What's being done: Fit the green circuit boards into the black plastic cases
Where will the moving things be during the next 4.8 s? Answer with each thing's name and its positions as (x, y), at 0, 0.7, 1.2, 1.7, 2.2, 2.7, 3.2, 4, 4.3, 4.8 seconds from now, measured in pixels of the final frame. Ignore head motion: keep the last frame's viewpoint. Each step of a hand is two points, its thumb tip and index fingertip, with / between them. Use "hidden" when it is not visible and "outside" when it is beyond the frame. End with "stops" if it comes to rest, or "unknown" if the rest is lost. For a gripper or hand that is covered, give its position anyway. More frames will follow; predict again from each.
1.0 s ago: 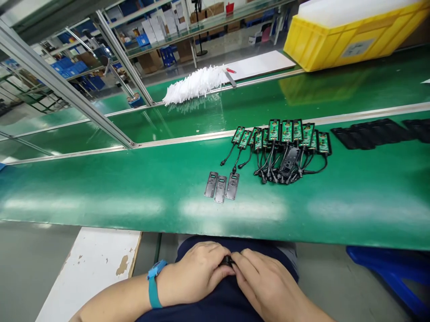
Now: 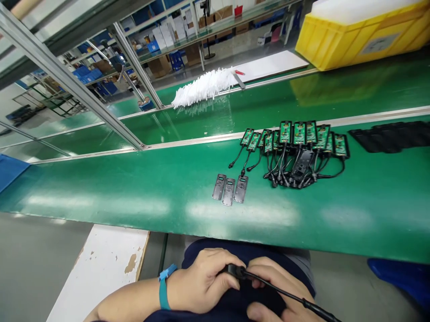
closed black plastic case with cable: (230, 270) (253, 250) (412, 198) (420, 176) stops
green circuit board in black case with cable: (247, 137) (247, 137) (247, 137) (247, 137) (247, 137) (255, 134) (240, 125) (211, 215) (211, 216) (208, 219)
left hand: (238, 281)/(247, 271) (257, 260)/(254, 266) (220, 190)/(219, 184) (224, 187)/(220, 182) (222, 176)/(218, 175) (256, 139)/(250, 133) (244, 124)/(242, 130) (219, 214)/(217, 219) (214, 217)/(218, 215) (208, 216)/(214, 210)
right hand: (250, 295)/(249, 282) (265, 254)/(265, 261) (423, 217)/(420, 207) (292, 190)/(291, 190) (246, 157)/(247, 162) (253, 156)/(249, 161) (258, 149)/(254, 150) (224, 226)/(223, 237) (225, 224)/(226, 240) (221, 228)/(222, 239)

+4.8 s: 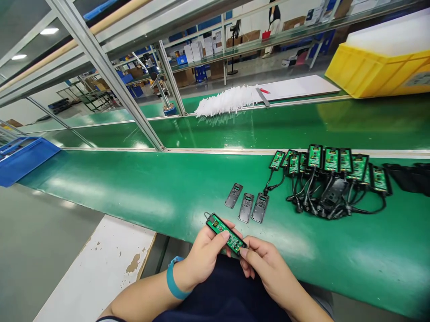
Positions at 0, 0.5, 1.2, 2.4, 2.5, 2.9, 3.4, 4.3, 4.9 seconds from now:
green circuit board in black case with cable: (226, 234) (212, 212) (215, 202) (230, 214) (231, 215) (229, 212) (247, 233) (249, 237) (245, 248)
black plastic case cover: (260, 207) (260, 207) (259, 208) (269, 231) (270, 235) (259, 238) (252, 244) (250, 245) (244, 255)
left hand: (227, 231)/(232, 225) (213, 205)/(220, 206) (212, 195)/(226, 196) (229, 227)/(238, 217) (230, 228)/(239, 217) (231, 210)/(237, 218) (239, 241)/(253, 228) (238, 246)/(255, 234) (241, 253)/(247, 240)
right hand: (239, 246)/(238, 259) (250, 220)/(249, 224) (265, 193)/(267, 196) (283, 241)/(282, 231) (284, 243)/(284, 233) (275, 237)/(273, 229) (261, 239)/(258, 232) (267, 241)/(262, 233) (257, 245)/(260, 236)

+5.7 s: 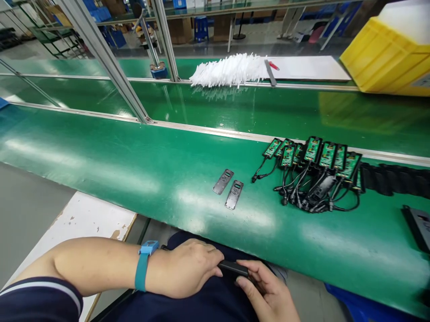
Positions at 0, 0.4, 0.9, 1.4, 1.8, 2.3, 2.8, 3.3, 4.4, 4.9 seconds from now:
green circuit board in black case with cable: (227, 267) (230, 257) (227, 256) (234, 241) (246, 241) (248, 238) (238, 233) (233, 242) (237, 214) outside
black plastic case cover: hidden hidden hidden hidden hidden hidden hidden hidden (238, 211) outside
left hand: (220, 270)/(218, 273) (225, 260)/(222, 260) (237, 255)/(228, 263) (238, 274)/(240, 241) (236, 262)/(250, 241) (237, 249)/(247, 238) (224, 242)/(240, 234) (225, 246)/(235, 240) (249, 230)/(259, 232) (209, 201)/(210, 194)
right hand: (239, 277)/(234, 263) (242, 267)/(240, 244) (247, 266)/(237, 257) (257, 258)/(251, 250) (263, 258)/(260, 248) (268, 259)/(269, 247) (273, 260)/(275, 250) (267, 272)/(262, 266) (250, 234)/(240, 247) outside

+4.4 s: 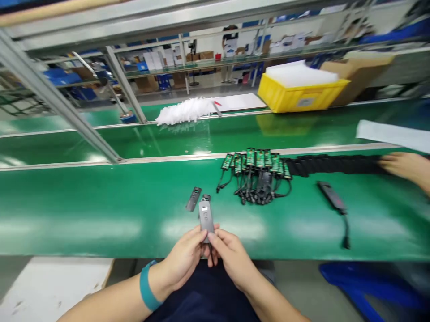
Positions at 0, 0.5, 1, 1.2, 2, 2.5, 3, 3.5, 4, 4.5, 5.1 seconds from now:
green circuit board in black case with cable: (206, 222) (361, 211) (354, 192) (364, 197) stops
black plastic case cover: (206, 219) (361, 207) (354, 192) (364, 197) stops
black plastic case cover: (265, 183) (265, 183) (265, 183) (264, 186) (281, 219) (256, 199) (297, 177) (294, 145) (285, 145) stops
left hand: (210, 229)/(220, 229) (181, 218)/(183, 211) (182, 196)/(184, 193) (185, 194)/(187, 191) (187, 199)/(188, 194) (188, 197)/(190, 194) (192, 191)/(192, 190) (193, 185)/(192, 186) (193, 184)/(193, 186) (214, 220)/(210, 193) (207, 190)/(208, 189)
right hand: (211, 232)/(208, 248) (353, 208)/(354, 216) (326, 189)/(332, 189) (262, 191)/(271, 188) (293, 212)/(287, 209) (269, 198)/(264, 194) (300, 189)/(303, 188) (303, 148)/(299, 148) (292, 153)/(291, 158) (235, 173)/(238, 168) (242, 174)/(241, 175)

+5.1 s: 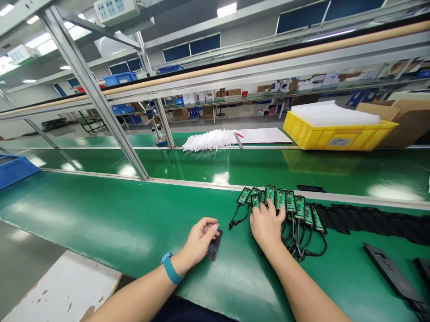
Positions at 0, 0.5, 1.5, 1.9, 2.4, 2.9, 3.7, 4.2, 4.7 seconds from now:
green circuit board in black case with cable: (255, 202) (211, 214) (186, 232) (195, 240) (205, 242) (206, 244) (209, 248) (203, 255) (201, 253)
black plastic case cover: (214, 246) (212, 248) (206, 251) (206, 252) (210, 248) (209, 249) (210, 252) (205, 260) hidden
left hand: (216, 225)/(218, 223) (217, 212)/(217, 216) (190, 228)/(189, 236) (198, 233)/(197, 245) (203, 251)/(207, 235) (202, 252)/(209, 235) (204, 257)/(212, 241) (205, 259)/(204, 261) (200, 258)/(197, 262)
right hand: (256, 213)/(255, 213) (220, 226)/(219, 223) (218, 255)/(218, 248) (213, 247)/(213, 238) (213, 244)/(212, 236) (215, 251)/(214, 238) (213, 241)/(216, 239) (213, 247)/(211, 243) (209, 248)/(207, 248)

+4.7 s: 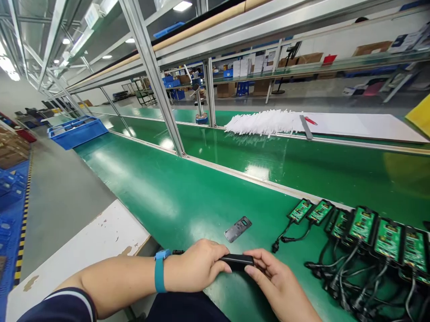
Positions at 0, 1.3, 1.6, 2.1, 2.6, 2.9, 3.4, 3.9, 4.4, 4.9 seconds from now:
green circuit board in black case with cable: (232, 261) (245, 268) (244, 275) (243, 272) (238, 283) (250, 262) (247, 238) (244, 245) (249, 252) (254, 259)
left hand: (232, 269)/(226, 270) (250, 256)/(248, 281) (251, 266)/(244, 283) (240, 261)/(237, 283) (236, 270)/(230, 288) (244, 248)/(244, 270) (253, 241)/(257, 246) (252, 254)/(250, 244) (258, 262)/(256, 254) (265, 271)/(260, 268)
right hand: (246, 264)/(242, 259) (256, 269)/(248, 257) (260, 277)/(248, 265) (265, 278)/(253, 261) (261, 294)/(248, 281) (269, 268)/(270, 243) (248, 262)/(253, 273) (257, 266)/(260, 280) (262, 275)/(263, 276) (264, 286)/(266, 300)

